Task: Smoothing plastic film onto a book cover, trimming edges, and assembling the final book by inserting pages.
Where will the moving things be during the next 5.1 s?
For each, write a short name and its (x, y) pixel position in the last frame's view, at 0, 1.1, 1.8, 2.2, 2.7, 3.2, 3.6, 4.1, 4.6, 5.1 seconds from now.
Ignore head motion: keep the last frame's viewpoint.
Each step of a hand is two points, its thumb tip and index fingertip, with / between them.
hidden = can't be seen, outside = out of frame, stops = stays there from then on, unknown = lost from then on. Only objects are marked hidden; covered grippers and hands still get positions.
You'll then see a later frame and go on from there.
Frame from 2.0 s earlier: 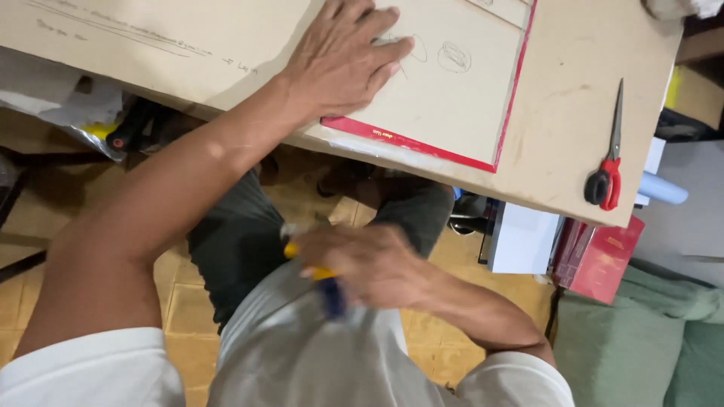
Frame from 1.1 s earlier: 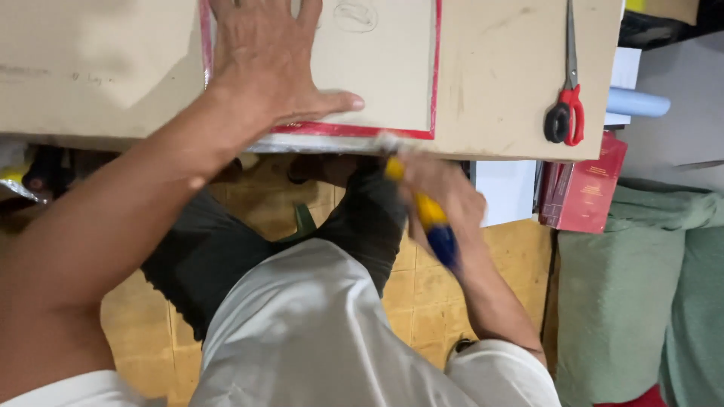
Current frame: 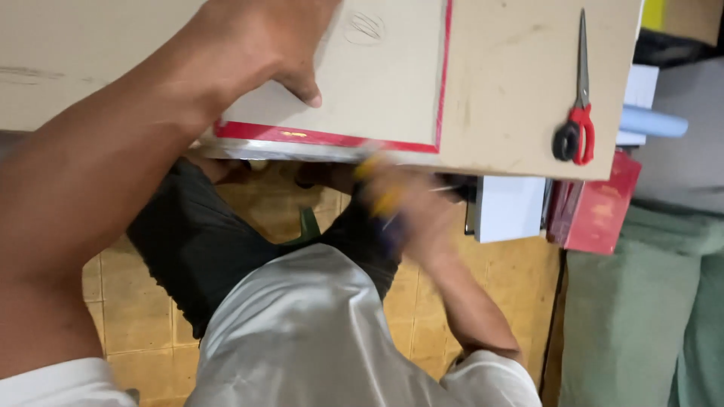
yellow and blue glue brush: (382, 198) (527, 64) hidden hidden outside stops
red hardback book cover: (345, 57) (345, 57) (331, 32) (330, 55) (335, 22) (328, 6) (326, 8) outside outside (321, 23)
left hand: (322, 114)/(334, 10) (302, 186)/(321, 123) (303, 129)/(300, 107) (378, 135)/(396, 138) (394, 128)/(400, 130) (187, 87)/(192, 86) (175, 88)/(190, 93) (193, 95)/(163, 108) (209, 110)/(197, 91) (291, 118)/(286, 15)
right hand: (367, 220)/(366, 220) (536, 67)/(546, 51) (582, 44)/(515, 53) (438, 145)/(437, 132) (416, 148)/(433, 107) (404, 137)/(420, 89) (403, 137)/(418, 88) (400, 137)/(420, 85) (408, 129)/(417, 85) (416, 116)/(417, 80)

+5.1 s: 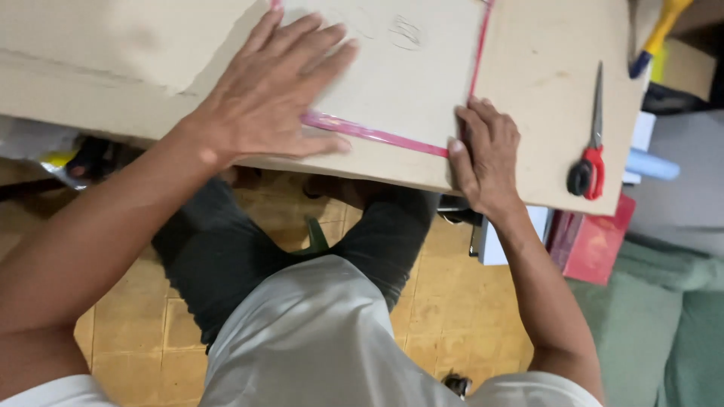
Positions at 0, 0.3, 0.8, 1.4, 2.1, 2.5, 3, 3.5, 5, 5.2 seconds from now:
red hardback book cover: (379, 51) (377, 45) (382, 34) (379, 31) (377, 47) (381, 48) (380, 50) (385, 51) (393, 38) (394, 32)
left hand: (345, 135)/(353, 42) (367, 133)/(382, 46) (375, 91)/(373, 14) (274, 114)/(290, 30) (381, 124)/outside (395, 125)/(400, 39) (402, 116)/(400, 36) (385, 133)/(390, 35) (238, 49)/outside (253, 90)/(272, 57)
right hand: (455, 142)/(459, 109) (433, 130)/(445, 96) (393, 107)/(378, 64) (345, 117)/(359, 46) (393, 91)/(380, 53) (429, 127)/(420, 81) (420, 121)/(415, 74) (415, 129)/(418, 75) (482, 78)/(494, 50) (517, 97)/(517, 80)

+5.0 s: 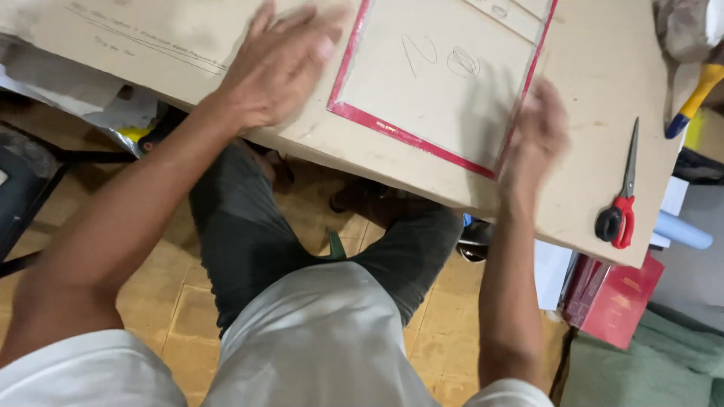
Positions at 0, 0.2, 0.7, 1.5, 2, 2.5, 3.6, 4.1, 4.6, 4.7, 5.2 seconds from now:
red hardback book cover: (447, 62) (448, 58) (481, 76) (521, 72) (480, 110) (477, 79) (339, 95) (404, 121) (403, 87) (349, 66) (219, 5)
block of white pages: (550, 271) (550, 271) (550, 271) (550, 271) (550, 271) (550, 271) (545, 269) (554, 328) (564, 308) (586, 272) (418, 81)
left hand: (323, 49)/(342, 12) (325, 86)/(344, 62) (301, 135)/(317, 99) outside (538, 24)/outside outside (239, 107)/(259, 114) (328, 147)/(323, 143) (277, 119)/(261, 116) (214, 91)/(210, 102) (178, 93)/(174, 99)
right hand: (523, 106)/(537, 84) (552, 128)/(554, 114) (541, 190)/(557, 175) (709, 143)/(660, 128) (659, 106)/(626, 94) (564, 185)/(560, 159) (549, 295)/(536, 289) (553, 382)/(556, 366) (570, 400)/(582, 366) (619, 375)/(637, 319) outside

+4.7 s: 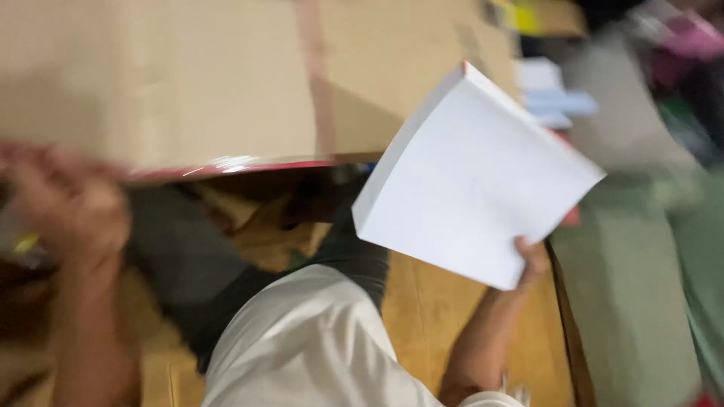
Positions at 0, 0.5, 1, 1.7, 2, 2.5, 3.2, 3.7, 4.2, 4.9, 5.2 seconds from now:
red hardback book cover: (158, 85) outside (45, 84) stops
block of white pages: (475, 179) (265, 86) (242, 99) (251, 86) (253, 89) (254, 88) (195, 103) (238, 82) (214, 97) (238, 78) (240, 85)
left hand: (53, 155)/(56, 167) (6, 165)/(6, 172) (333, 91)/(294, 27) (194, 68)/(189, 29) (196, 60)/(194, 40) (170, 52)/(181, 45) outside (209, 66)/(211, 42) (59, 67)/(50, 49) (208, 66)/(200, 38) (144, 69)/(108, 31)
right hand: (521, 241)/(522, 194) outside (381, 93)/(376, 93) (356, 96)/(351, 95) (357, 96)/(353, 96) (361, 98)/(355, 97) (337, 107)/(332, 103) (272, 73)/(260, 54) (315, 99)/(325, 67) (243, 89)/(240, 47) (308, 98)/(320, 64)

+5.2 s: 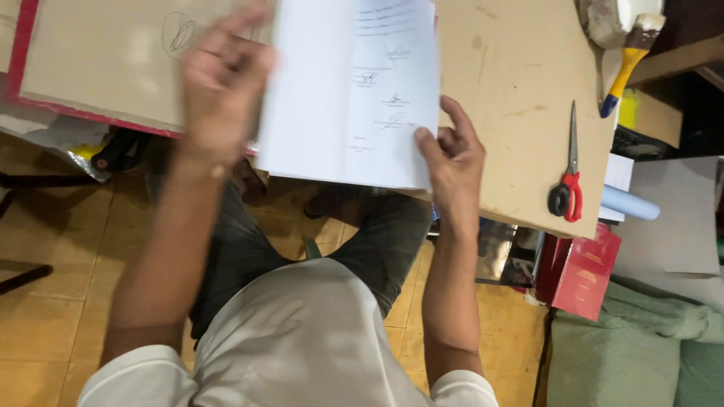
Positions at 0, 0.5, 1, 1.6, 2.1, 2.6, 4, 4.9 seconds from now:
red hardback book cover: (130, 59) (130, 59) (130, 59) (130, 59) (130, 59) (130, 59) (248, 102) (354, 98)
block of white pages: (351, 88) (308, 84) (359, 84) (311, 86) (344, 76) (345, 71) (352, 100) (336, 174)
left hand: (279, 55)/(261, 9) (167, 27)/outside (349, 84)/(348, 44) (161, 26)/outside (289, 187)/(259, 99) (286, 167)/(268, 89) (246, 123)/(222, 100) (296, 54)/(292, 17)
right hand: (419, 129)/(441, 96) (431, 129)/(457, 104) (398, 131)/(400, 86) (420, 137)/(441, 110) (391, 203)/(420, 150) (372, 186)/(403, 148) (382, 187)/(414, 151) (409, 135)/(425, 116)

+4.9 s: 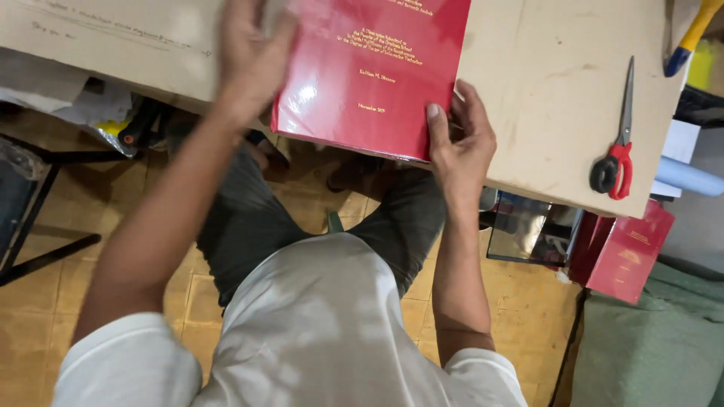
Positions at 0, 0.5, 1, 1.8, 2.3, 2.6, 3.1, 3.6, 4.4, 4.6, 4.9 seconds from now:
red hardback book cover: (371, 62) (377, 74) (378, 86) (353, 48) (355, 47) (388, 54) (408, 75) (458, 69) (407, 177) (399, 214) (362, 171)
block of white pages: (353, 149) (364, 169) (331, 171) (379, 77) outside (507, 103) (517, 108) outside (490, 146) (486, 124) (374, 52)
left hand: (306, 13)/outside (326, 32)/(329, 40) (324, 39)/(319, 40) (283, 64)/(283, 35) outside outside outside (283, 43)/(272, 15) (402, 104)/(409, 49) (488, 185)/(565, 115) outside
right hand: (433, 104)/(453, 81) (438, 119)/(456, 96) (363, 171)/(358, 155) (374, 221)/(410, 155) (408, 177)/(454, 143) (465, 181)/(452, 124) (449, 178)/(448, 143) (628, 155)/(678, 138) (539, 228)/(579, 166) (460, 236)/(473, 188) (439, 210)/(440, 182)

